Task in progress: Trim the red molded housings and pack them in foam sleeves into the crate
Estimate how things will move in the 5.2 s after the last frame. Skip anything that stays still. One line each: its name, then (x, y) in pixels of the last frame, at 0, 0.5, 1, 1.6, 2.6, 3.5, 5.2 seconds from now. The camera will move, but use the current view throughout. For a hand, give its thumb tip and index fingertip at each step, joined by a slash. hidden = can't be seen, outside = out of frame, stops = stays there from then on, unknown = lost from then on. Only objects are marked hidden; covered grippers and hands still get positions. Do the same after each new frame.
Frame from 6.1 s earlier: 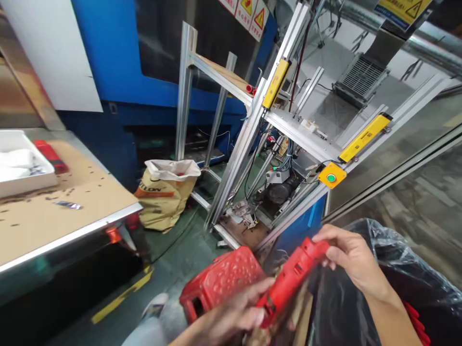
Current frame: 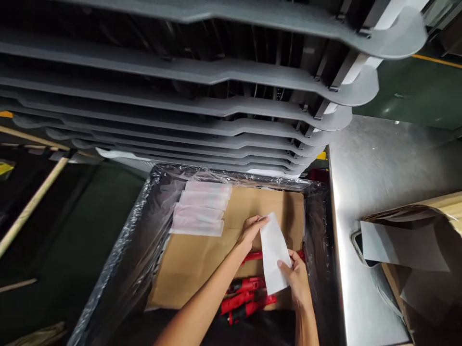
red housing with black grip: (299, 255) (299, 255) (299, 255) (299, 255) (299, 255) (299, 255) (288, 258)
white foam sleeve: (274, 254) (264, 224) (250, 227) (265, 228) (277, 238) (278, 243) (239, 232)
left hand: (272, 216)/(267, 224) (270, 238)/(263, 237) (263, 232)/(261, 238) (263, 236)/(270, 239) (273, 250)/(271, 255) (272, 260)/(274, 264) (244, 229)/(251, 232)
right hand: (276, 260)/(279, 255) (265, 235)/(269, 231) (263, 245)/(260, 242) (272, 246)/(270, 246) (274, 252)/(272, 256) (283, 262)/(284, 254) (276, 259)/(278, 266)

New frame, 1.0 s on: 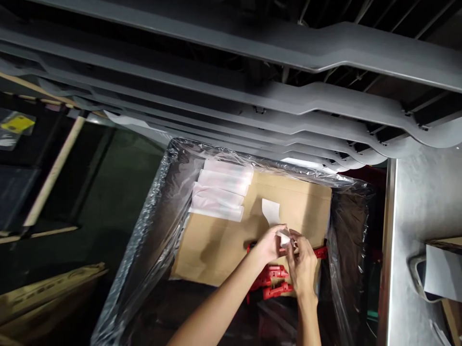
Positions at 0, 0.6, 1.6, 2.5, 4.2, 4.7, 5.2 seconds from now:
red housing with black grip: (319, 253) (319, 253) (319, 253) (319, 253) (311, 255) (314, 293) (305, 296)
white foam sleeve: (275, 219) (290, 222) (304, 234) (302, 239) (265, 223) (270, 216) (275, 227)
left hand: (289, 226)/(287, 232) (286, 228)/(294, 234) (300, 247)/(296, 251) (297, 257)/(299, 261) (269, 221)/(278, 226) (278, 220)/(286, 222) (278, 224)/(292, 229)
right hand: (291, 242)/(286, 237) (299, 244)/(296, 242) (300, 249)/(296, 252) (307, 259)/(306, 249) (299, 254)/(297, 258) (318, 326)/(319, 313) (310, 321)/(314, 308)

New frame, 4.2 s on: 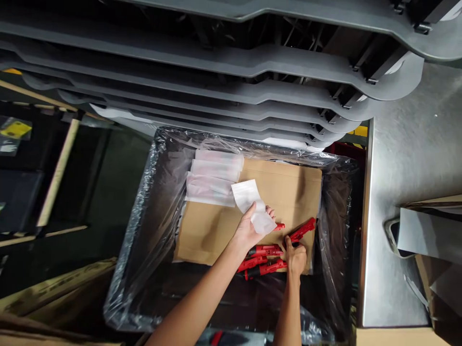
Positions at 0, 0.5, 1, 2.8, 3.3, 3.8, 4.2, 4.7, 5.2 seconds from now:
red housing with black grip: (300, 233) (297, 262) (288, 264) hidden hidden hidden hidden hidden hidden
white foam sleeve: (252, 205) (258, 198) (263, 208) (211, 226) (209, 217) (206, 207) stops
white foam sleeve: (431, 235) (431, 235) (431, 235) (431, 235) (431, 235) (441, 232) (385, 232) (290, 238) (283, 217)
left hand: (257, 202)/(264, 206) (266, 201)/(273, 203) (266, 206)/(279, 209) (218, 226)/(219, 225) unknown
right hand: (288, 232)/(288, 238) (300, 287)/(304, 280) (292, 283)/(299, 276) (294, 262)/(293, 258) (300, 275)/(296, 271) (412, 233)/(410, 236) (368, 257)/(355, 262) (301, 249)/(309, 235) (284, 235)/(283, 240)

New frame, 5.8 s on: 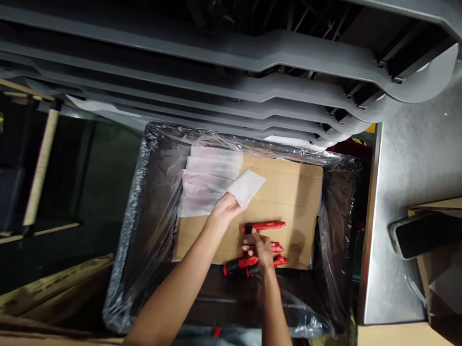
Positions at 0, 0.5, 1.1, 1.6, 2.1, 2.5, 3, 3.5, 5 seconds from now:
red housing with black grip: (263, 227) (270, 213) (300, 255) (304, 258) (299, 260) (304, 259) (300, 256) (290, 253) hidden
white foam sleeve: (245, 187) (250, 200) (274, 200) (270, 202) (279, 209) (285, 202) (290, 223) (286, 234) (211, 238)
left hand: (244, 187)/(250, 176) (259, 206)/(261, 197) (282, 213)/(280, 206) (276, 212)/(276, 208) (283, 212)/(282, 206) (288, 219)/(296, 220) (294, 234)/(300, 240) (288, 239)/(297, 251) (220, 262)/(224, 260)
right hand: (254, 225)/(250, 238) (264, 227)/(260, 232) (304, 277)/(311, 272) (307, 277)/(314, 273) (302, 278)/(312, 272) (301, 272)/(310, 267) (297, 266)/(315, 257) (305, 243)/(290, 242) (217, 242)/(225, 230)

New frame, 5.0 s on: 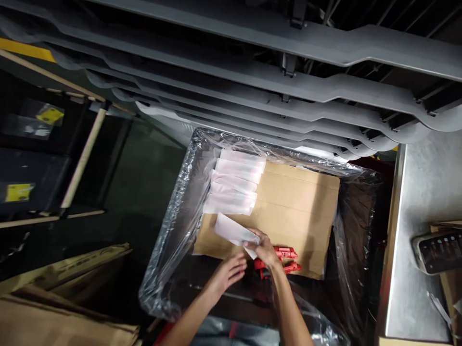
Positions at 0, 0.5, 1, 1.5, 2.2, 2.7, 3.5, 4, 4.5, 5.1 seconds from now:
red housing with black grip: (283, 253) (283, 253) (283, 253) (283, 253) (283, 253) (283, 253) (283, 253) (280, 248) (350, 321) (334, 304)
white foam sleeve: (237, 233) (225, 216) (227, 211) stops
white foam sleeve: hidden hidden hidden outside (336, 311) (295, 247) (248, 193) (266, 219) (310, 223) (315, 227)
left hand: (239, 257)/(243, 256) (212, 218)/(218, 217) unknown
right hand: (241, 238)/(246, 228) (249, 242)/(253, 234) (364, 292)/(353, 280) outside (343, 287)/(349, 259) (295, 261)/(290, 257) (262, 245)/(254, 258) (266, 244)/(259, 248) outside outside

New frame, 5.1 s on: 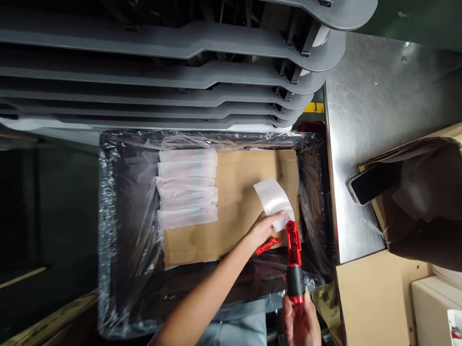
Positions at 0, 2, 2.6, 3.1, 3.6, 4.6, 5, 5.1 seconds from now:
white foam sleeve: (274, 203) (262, 226) (214, 257) (191, 238) (185, 228) stops
white foam sleeve: hidden hidden hidden hidden hidden (360, 228) (298, 250) (280, 245)
right hand: (304, 292)/(288, 311) (263, 242)/(284, 230) (237, 268)/(220, 261) (222, 239)/(221, 223) (250, 247)/(249, 240) (349, 230)/(355, 225) (276, 244)/(276, 245) (276, 242)/(277, 243)

